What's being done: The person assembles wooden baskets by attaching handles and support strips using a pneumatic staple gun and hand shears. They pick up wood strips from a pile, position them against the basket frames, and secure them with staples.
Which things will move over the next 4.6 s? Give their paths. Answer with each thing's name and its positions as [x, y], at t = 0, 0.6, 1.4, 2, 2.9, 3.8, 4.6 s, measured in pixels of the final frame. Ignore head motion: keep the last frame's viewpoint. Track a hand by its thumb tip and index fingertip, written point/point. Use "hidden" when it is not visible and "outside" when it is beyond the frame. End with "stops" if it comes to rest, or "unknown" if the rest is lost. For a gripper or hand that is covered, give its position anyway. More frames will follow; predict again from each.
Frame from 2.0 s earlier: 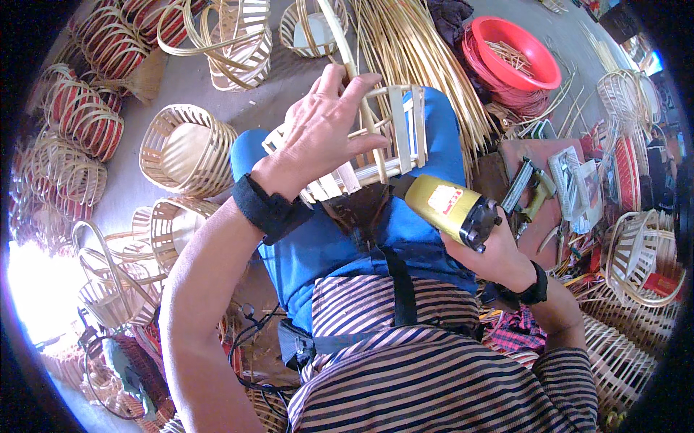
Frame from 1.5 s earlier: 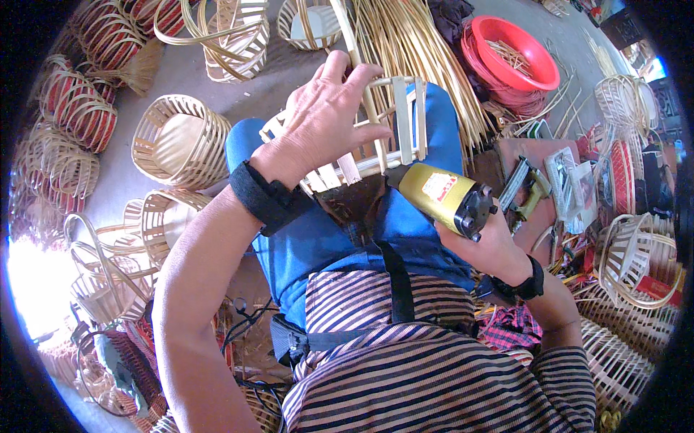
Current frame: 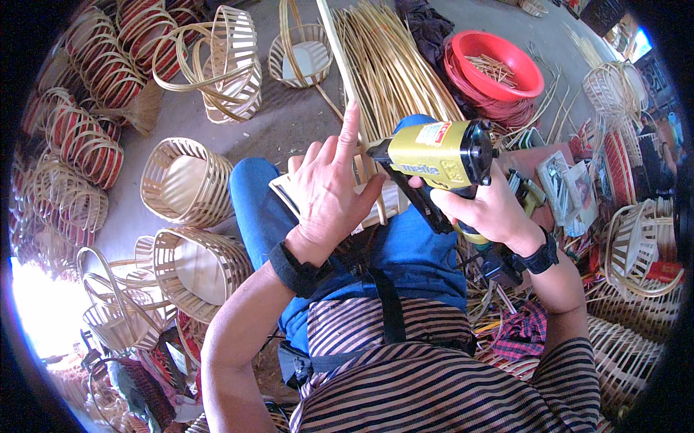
oval slatted wooden basket: [352, 189] [340, 171] [340, 189] [325, 172] [310, 180] [345, 160] [365, 155]
long wooden handle strip: [339, 60] [261, 36] [288, 73] [91, 177] [126, 74] [356, 56] outside
yellow and black pneumatic staple gun: [436, 157] [510, 202] [523, 203] [543, 259] stops
left hand: [381, 172]/[358, 93] [331, 162]/[292, 94] outside/[300, 14] [143, 183]/[183, 191] [148, 155]/[190, 180] [153, 151]/[168, 167] outside
right hand: [446, 183]/[431, 158] [499, 215]/[506, 189] [517, 185]/[538, 163] [362, 230]/[364, 219] [143, 13]/outside [550, 67]/[562, 68] [498, 54]/[489, 77]

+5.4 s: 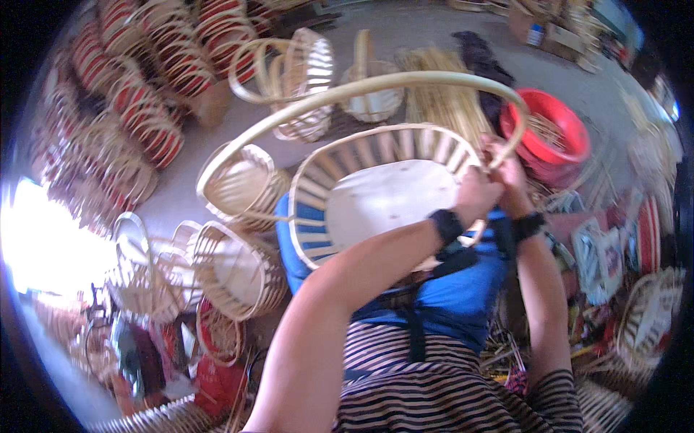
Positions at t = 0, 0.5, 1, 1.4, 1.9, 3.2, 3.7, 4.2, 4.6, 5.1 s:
oval slatted wooden basket: [388, 195] [389, 178] [417, 227] [383, 216] [398, 205] [404, 209] [406, 209] [407, 209] [404, 232] [405, 237]
long wooden handle strip: [363, 84] [335, 66] [385, 63] [363, 96] [370, 102] [382, 96] [392, 112] [387, 115] [385, 95] [387, 97]
yellow and black pneumatic staple gun: [558, 319] [558, 319] [558, 319] [558, 319] [558, 319] [497, 284] [464, 275] [459, 276] [490, 231] [471, 235]
left hand: [497, 175]/[485, 163] [504, 152]/[489, 154] [461, 179]/[456, 192] [400, 184]/[401, 196] [392, 214]/[395, 149] [416, 220]/[419, 148] [424, 223]/[429, 150] [420, 219]/[423, 149] [422, 230]/[404, 141] [426, 233]/[417, 151]
right hand: [499, 135]/[487, 131] [511, 159]/[490, 162] [464, 238]/[450, 229] [397, 243]/[389, 247] [392, 233]/[380, 242] [491, 301]/[490, 289] [460, 303]/[462, 287] [457, 302]/[456, 281] [488, 261]/[487, 232] [472, 257]/[468, 233]

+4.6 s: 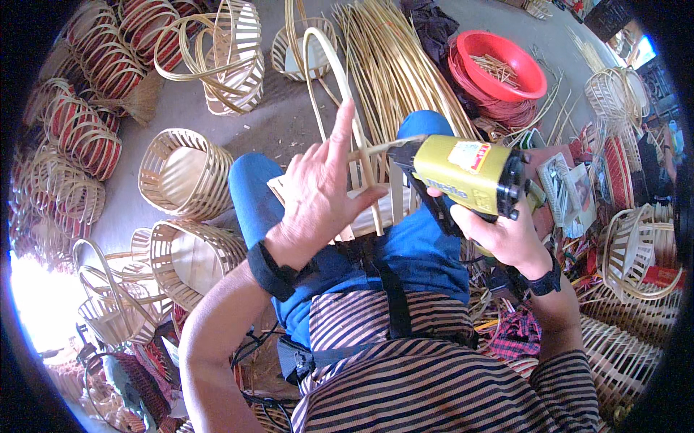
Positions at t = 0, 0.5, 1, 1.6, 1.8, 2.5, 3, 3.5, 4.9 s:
oval slatted wooden basket: [363, 189] [366, 196] [338, 179] stops
long wooden handle strip: [320, 38] [323, 39] [298, 33] stops
yellow and black pneumatic staple gun: [461, 175] [437, 183] [527, 205] [535, 180] [511, 157] [493, 169] [500, 184] [505, 189] [502, 195]
strip of metal staples: hidden hidden hidden hidden hidden hidden hidden [544, 203] [518, 187]
left hand: [383, 184]/[349, 88] [388, 187]/[365, 97] [284, 204]/[254, 140] [461, 181]/[482, 208] [469, 176]/[477, 212] [470, 223]/[466, 217] [478, 237]/[475, 218] [483, 250]/[476, 215] [491, 251]/[490, 213]
right hand: [465, 208]/[458, 176] [446, 207]/[437, 180] [525, 215]/[525, 203] [532, 191]/[495, 173] [513, 152]/[479, 142] [493, 164]/[476, 180] [545, 202]/[549, 204] [546, 208]/[548, 213] [527, 209]/[530, 199]

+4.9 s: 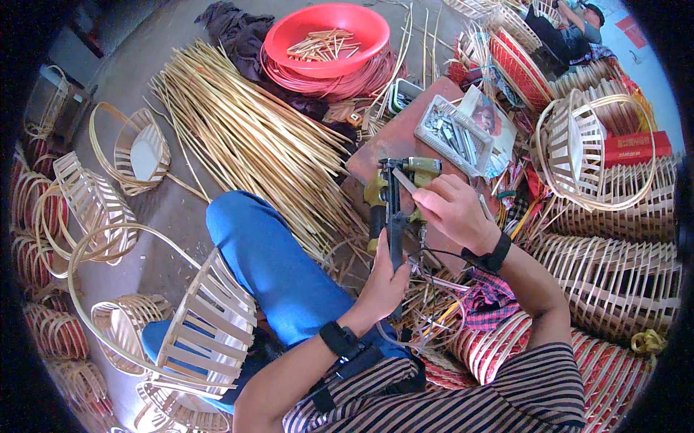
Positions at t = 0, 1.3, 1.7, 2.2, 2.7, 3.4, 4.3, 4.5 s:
oval slatted wooden basket: [208, 325] [208, 325] [208, 325] [208, 325] [208, 325] [229, 322] [220, 351] [219, 346]
long wooden handle strip: [78, 249] [78, 249] [78, 249] [78, 249] [78, 249] [94, 257] [83, 294] [84, 290]
yellow and black pneumatic staple gun: [386, 211] [355, 203] [319, 211] [277, 227] [310, 340] [318, 258] [284, 277] [270, 274]
left hand: [414, 259]/[393, 218] [417, 340]/[411, 278] [428, 320]/[409, 257] [412, 208]/[285, 133] [377, 241]/[270, 128] [249, 277]/[157, 246] [244, 302]/[156, 283] [240, 299]/[153, 279]
right hand: [429, 197]/[426, 187] [370, 146]/[351, 179] [321, 124]/[317, 156] [296, 119]/[296, 126] [292, 123]/[293, 116] [343, 300]/[313, 271] [293, 331]/[273, 318] [283, 326]/[260, 313]

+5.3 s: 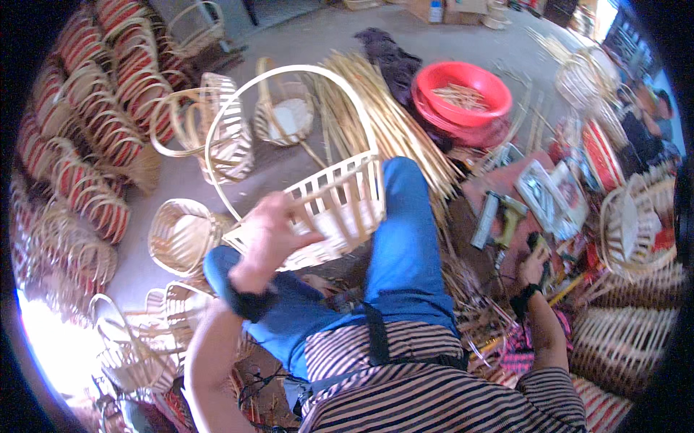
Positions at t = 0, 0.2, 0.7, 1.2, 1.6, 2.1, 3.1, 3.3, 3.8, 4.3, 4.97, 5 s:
oval slatted wooden basket: [320, 214] [291, 215] [312, 232] [301, 246] [326, 242] [324, 254] [316, 244] [318, 225] [345, 251] [340, 253] [321, 249] [326, 247]
long wooden handle strip: [293, 68] [245, 68] [263, 96] [236, 99] [266, 84] [278, 83] [235, 80] [236, 56] [287, 122] [284, 127] [251, 135] [271, 142]
yellow and black pneumatic staple gun: [538, 247] [534, 247] [530, 261] [530, 261] hidden hidden hidden hidden hidden hidden hidden hidden
left hand: [322, 227]/[304, 199] [361, 212]/[356, 203] [381, 237]/[378, 220] [241, 217]/[234, 205] [220, 211]/[241, 222] [203, 230]/[213, 214] [263, 255]/[258, 227] [295, 230]/[280, 197] [359, 225]/[338, 214] [343, 220]/[325, 214] [301, 234]/[283, 229] [310, 237]/[289, 227]
right hand: [528, 250]/[539, 237] [527, 238]/[537, 230] [481, 75]/[486, 64] [270, 99]/[249, 58] [221, 193]/[194, 184] [199, 203]/[202, 193] [376, 250]/[373, 236] [412, 185]/[395, 168] [338, 200]/[353, 205] [323, 202]/[343, 206] [502, 232]/[518, 220] [512, 237]/[528, 226]

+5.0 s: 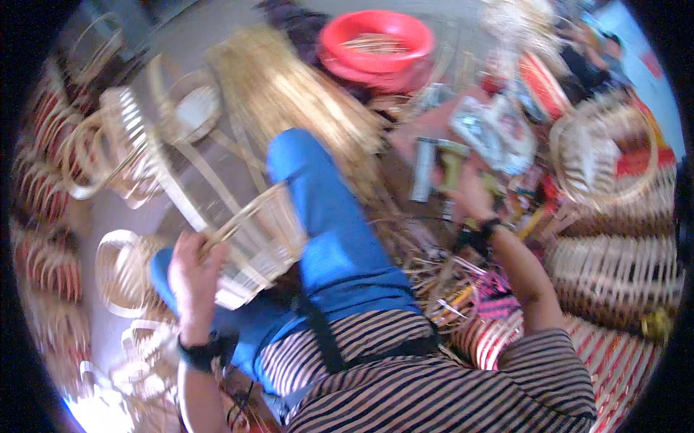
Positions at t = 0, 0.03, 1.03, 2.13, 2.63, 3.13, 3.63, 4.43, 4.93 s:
oval slatted wooden basket: [255, 247] [259, 243] [267, 247] [266, 245] [262, 252] [196, 186] [239, 203] [239, 244] [231, 304]
long wooden handle strip: [146, 146] [168, 147] [201, 86] [191, 94] [180, 116] [126, 41] [151, 52] [120, 192] [135, 205]
yellow and black pneumatic staple gun: hidden hidden [436, 196] [440, 180] [509, 186] hidden hidden [492, 199] [492, 199]
left hand: [229, 237]/[211, 236] [239, 237]/[216, 232] [322, 206]/[287, 197] [307, 210]/[267, 202] [198, 83]/[218, 106] [54, 239]/[73, 231] [90, 216]/[109, 213] [222, 265]/[226, 256] [153, 310]/[175, 320]
right hand: [453, 181]/[468, 166] [466, 184]/[480, 171] [422, 230]/[419, 226] [426, 209]/[419, 185] [500, 184]/[509, 175] [400, 82]/[400, 64] [312, 35]/[300, 60] [270, 159]/[268, 152] [350, 198]/[348, 181]

